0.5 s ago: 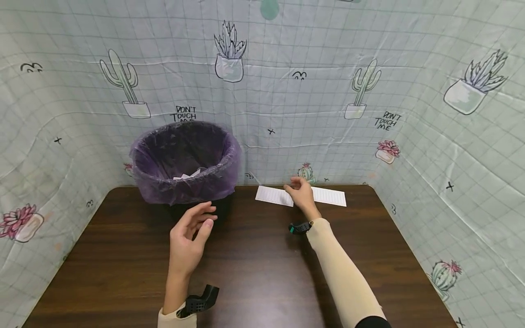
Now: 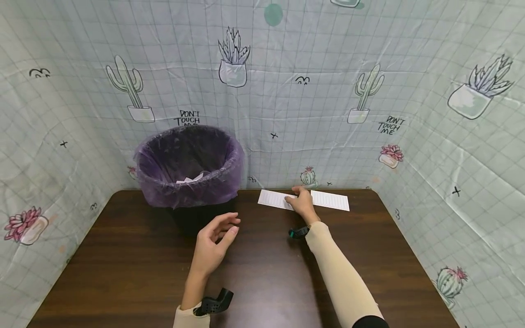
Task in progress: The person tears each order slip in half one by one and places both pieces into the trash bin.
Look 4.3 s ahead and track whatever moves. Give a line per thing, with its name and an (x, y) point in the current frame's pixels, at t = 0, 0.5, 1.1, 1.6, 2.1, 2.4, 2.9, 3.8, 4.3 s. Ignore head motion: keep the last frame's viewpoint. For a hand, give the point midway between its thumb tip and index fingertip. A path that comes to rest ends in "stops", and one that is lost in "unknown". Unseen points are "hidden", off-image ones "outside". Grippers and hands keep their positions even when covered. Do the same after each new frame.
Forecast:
white lined order slip: (276, 200) (273, 202) (266, 209) (262, 233) (261, 244) (256, 248) (257, 249) stops
left hand: (239, 220) (241, 221) (245, 224) (246, 226) (249, 227) (250, 230) (252, 237) stops
right hand: (290, 192) (286, 200) (277, 208) (268, 227) (265, 235) (262, 237) (261, 239) stops

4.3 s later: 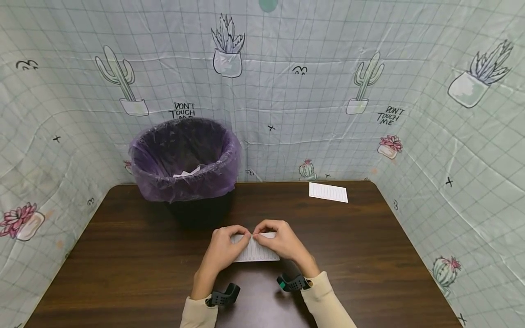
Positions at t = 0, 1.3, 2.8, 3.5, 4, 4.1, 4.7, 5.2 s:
white lined order slip: (254, 249) (252, 243) (250, 236) (254, 234) (254, 233) stops
left hand: (252, 234) (244, 230) (238, 225) (238, 225) (236, 226) (236, 226) (234, 225) (232, 223)
right hand: (256, 235) (263, 226) (268, 223) (272, 218) stops

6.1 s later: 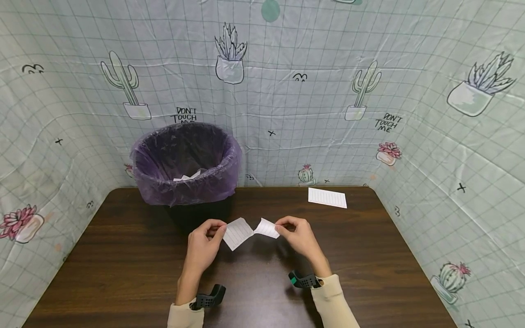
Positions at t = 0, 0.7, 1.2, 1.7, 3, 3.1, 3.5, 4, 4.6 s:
torn half of a white lined slip: hidden (236, 234) (234, 230) (234, 230) (213, 191) (208, 186) (193, 169) (178, 154) (175, 148)
torn half of a white lined slip: hidden (269, 234) (269, 230) (267, 227) (256, 186) (253, 183) (242, 167) (228, 152) (213, 144)
left hand: (228, 225) (226, 225) (223, 223) (226, 221) (206, 184) (202, 178) (185, 159) (168, 144) (166, 136)
right hand: (278, 226) (280, 225) (280, 222) (278, 218) (268, 177) (266, 173) (256, 157) (240, 143) (225, 135)

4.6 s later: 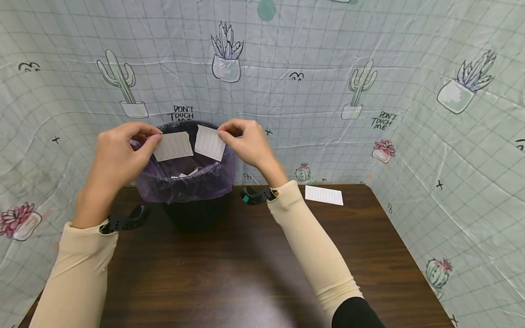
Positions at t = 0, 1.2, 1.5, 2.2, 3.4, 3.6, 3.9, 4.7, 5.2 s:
white lined order slip: (324, 195) (324, 195) (324, 195) (324, 195) (324, 195) (324, 195) (318, 193) (292, 217) (290, 219)
torn half of a white lined slip: (172, 147) (169, 158) hidden hidden hidden hidden hidden hidden hidden
torn half of a white lined slip: (210, 143) (200, 138) (199, 138) (200, 144) hidden hidden hidden hidden hidden
left hand: (164, 135) (165, 146) (167, 147) (173, 147) (196, 194) (203, 201) (215, 209) (238, 216) (244, 219)
right hand: (222, 134) (210, 128) (210, 128) (209, 132) (300, 167) (311, 182) (322, 192) (297, 218) (297, 208)

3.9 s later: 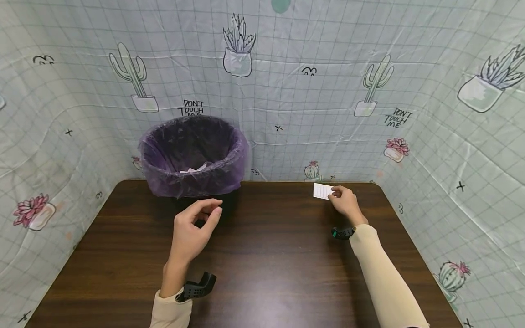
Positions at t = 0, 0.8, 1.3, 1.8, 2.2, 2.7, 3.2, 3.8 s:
white lined order slip: (329, 192) (302, 215) (299, 218) (300, 219) (296, 227) (270, 235) (263, 238) (266, 238)
left hand: (225, 206) (247, 213) (253, 216) (256, 218) (259, 219) (262, 224) (259, 225) (262, 229)
right hand: (331, 191) (305, 216) (306, 206) (306, 210) (300, 215) (276, 221) (267, 225) (270, 225)

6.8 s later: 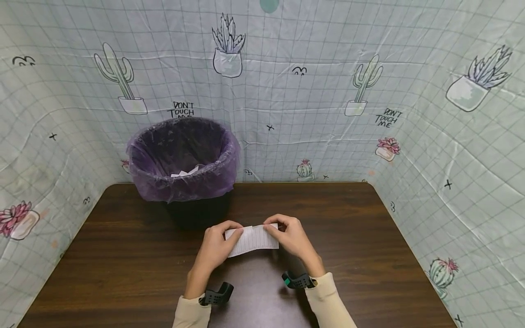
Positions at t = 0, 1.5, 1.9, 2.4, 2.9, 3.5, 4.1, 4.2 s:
right hand: (266, 225) (276, 220) stops

